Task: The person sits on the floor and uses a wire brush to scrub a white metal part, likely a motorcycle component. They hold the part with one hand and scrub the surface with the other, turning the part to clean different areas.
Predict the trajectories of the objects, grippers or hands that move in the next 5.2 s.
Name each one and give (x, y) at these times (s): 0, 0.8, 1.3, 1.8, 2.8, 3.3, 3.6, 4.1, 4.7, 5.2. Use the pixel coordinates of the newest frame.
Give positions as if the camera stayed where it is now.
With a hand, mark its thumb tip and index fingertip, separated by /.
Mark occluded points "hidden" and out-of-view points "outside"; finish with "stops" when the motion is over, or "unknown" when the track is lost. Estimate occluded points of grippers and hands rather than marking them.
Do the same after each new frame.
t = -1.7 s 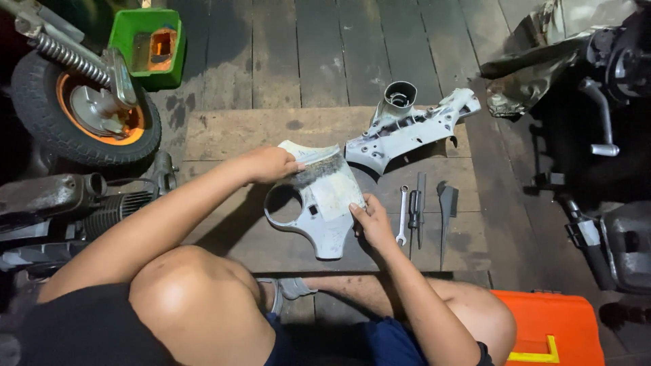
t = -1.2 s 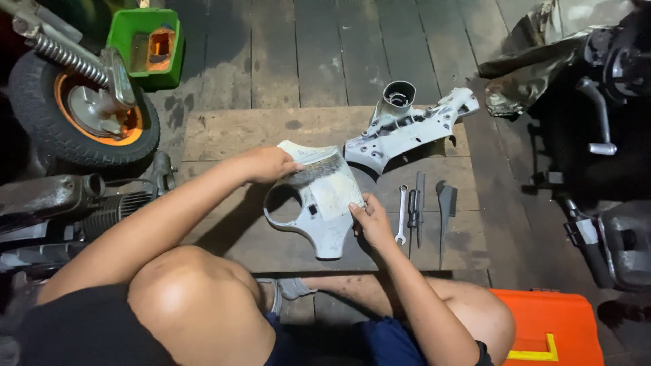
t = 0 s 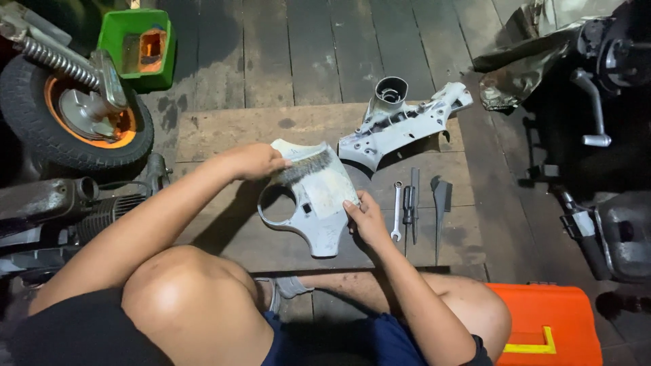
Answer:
wire brush with red handle: (299, 161) (315, 165) (301, 165) (299, 164) (300, 162) (303, 161) (303, 172) (311, 173) (302, 169) (303, 167)
left hand: (287, 162)/(278, 170) (304, 167)/(292, 177) (293, 166)/(282, 176) (289, 167)/(279, 176) (289, 166)/(280, 174) (290, 163)/(282, 173) (292, 173)/(283, 181) (298, 175)/(288, 182) (292, 170)/(282, 179) (293, 171)/(285, 178)

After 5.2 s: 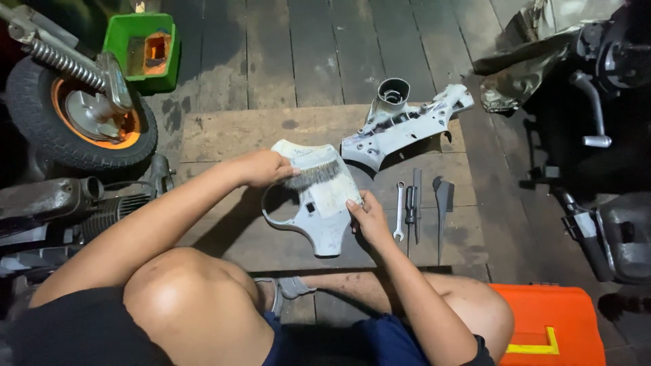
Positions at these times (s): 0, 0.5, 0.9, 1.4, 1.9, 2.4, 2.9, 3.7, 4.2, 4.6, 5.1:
wire brush with red handle: (305, 169) (306, 165) (317, 173) (320, 177) (315, 175) (309, 174) (308, 163) (319, 174) (313, 171) (317, 173) (333, 192)
left hand: (295, 173)/(287, 179) (294, 169)/(284, 177) (303, 175)/(291, 182) (306, 177)/(295, 185) (302, 177)/(291, 187) (298, 175)/(287, 183) (297, 165)/(286, 175) (306, 174)/(297, 181) (301, 173)/(290, 183) (307, 179)/(297, 189) (336, 193)/(329, 200)
right hand: (350, 201)/(350, 198) (350, 200)/(349, 198) (349, 201)/(350, 198) (349, 201)/(349, 198) (349, 200)/(349, 198) (349, 200)/(349, 197) (349, 200)/(349, 198) (349, 199)/(349, 197) (350, 198)/(350, 196) (347, 200)/(348, 197) (340, 219)/(368, 186)

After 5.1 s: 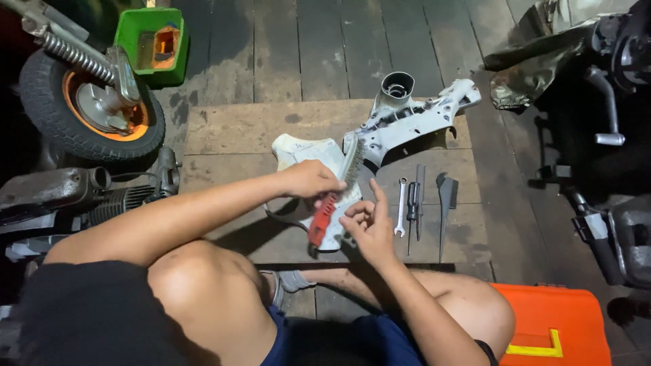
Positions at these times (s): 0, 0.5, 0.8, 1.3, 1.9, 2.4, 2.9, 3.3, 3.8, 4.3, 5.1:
wire brush with red handle: (338, 190) (355, 189) (380, 213) (386, 205) (373, 192) (334, 182) (336, 185) (354, 184) (353, 191) (348, 186) (343, 189)
left hand: (340, 191)/(334, 198) (329, 200)/(314, 202) (273, 165)/(255, 163) (266, 178)/(248, 174) (272, 184)/(261, 179) (273, 208)/(267, 198) (276, 203)/(268, 195) (278, 204)/(268, 196) (280, 203)/(269, 197) (312, 200)/(294, 181) (316, 202)/(295, 181)
right hand: (344, 217)/(373, 184) (352, 223)/(378, 181) (369, 205)/(372, 191) (373, 203)/(367, 191) (378, 209)/(398, 184) (351, 201)/(350, 175) (352, 203)/(347, 188) (365, 200)/(365, 175) (365, 216)/(350, 193) (361, 213)/(347, 189) (356, 217)/(342, 193)

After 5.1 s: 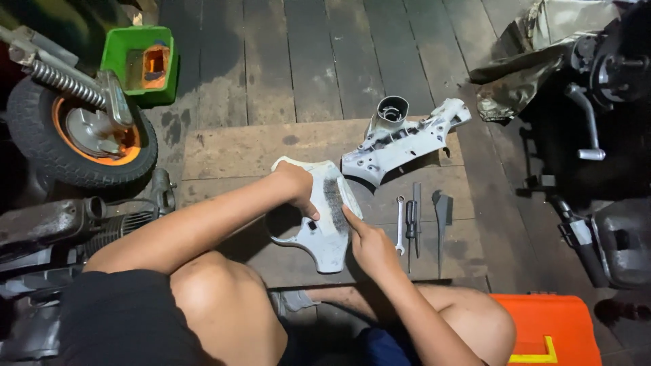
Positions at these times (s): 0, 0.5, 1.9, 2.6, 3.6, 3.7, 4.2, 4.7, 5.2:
wire brush with red handle: (345, 204) (350, 213) (342, 205) (341, 214) (345, 215) stops
right hand: (359, 231)/(344, 208) (364, 237)/(349, 215) (357, 232)/(342, 210) (352, 237)/(339, 215) (359, 241)/(345, 219) stops

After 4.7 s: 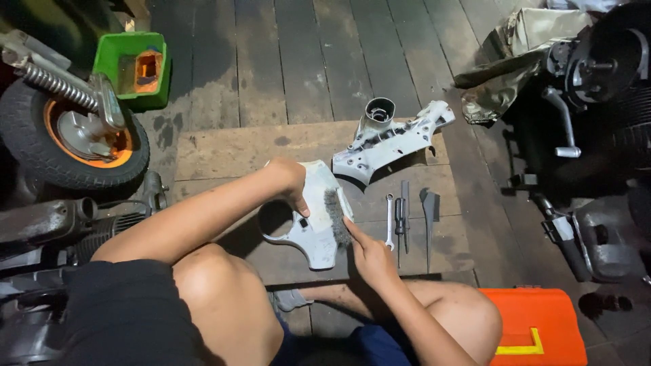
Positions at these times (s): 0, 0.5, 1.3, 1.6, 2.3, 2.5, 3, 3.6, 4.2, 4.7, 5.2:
wire brush with red handle: (344, 217) (342, 214) (334, 207) (341, 218) (337, 211) (333, 207) (334, 203) (339, 212) stops
right hand: (358, 241)/(345, 219) (357, 238)/(344, 217) (351, 230)/(336, 209) (355, 241)/(342, 219) (351, 235)/(338, 215) (347, 230)/(334, 210) (347, 227)/(335, 207) (351, 237)/(340, 217) stops

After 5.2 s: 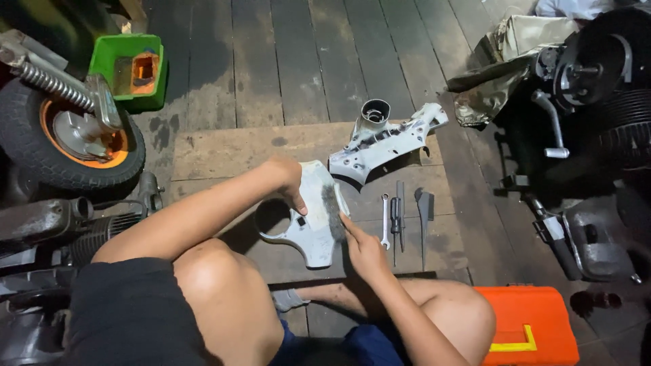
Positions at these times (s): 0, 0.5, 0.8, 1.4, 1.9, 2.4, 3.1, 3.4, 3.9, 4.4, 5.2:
wire brush with red handle: (341, 212) (341, 211) (342, 214) (336, 209) (333, 209) (334, 215) (328, 207) (333, 214) (334, 217) (336, 219) (327, 203)
right hand: (353, 237)/(342, 216) (355, 233)/(344, 212) (355, 237)/(343, 216) (350, 234)/(336, 212) (347, 233)/(333, 211) (349, 239)/(335, 218) (343, 233)/(328, 210) (348, 241)/(334, 217) (347, 242)/(334, 220) (350, 243)/(337, 221) (344, 229)/(329, 207)

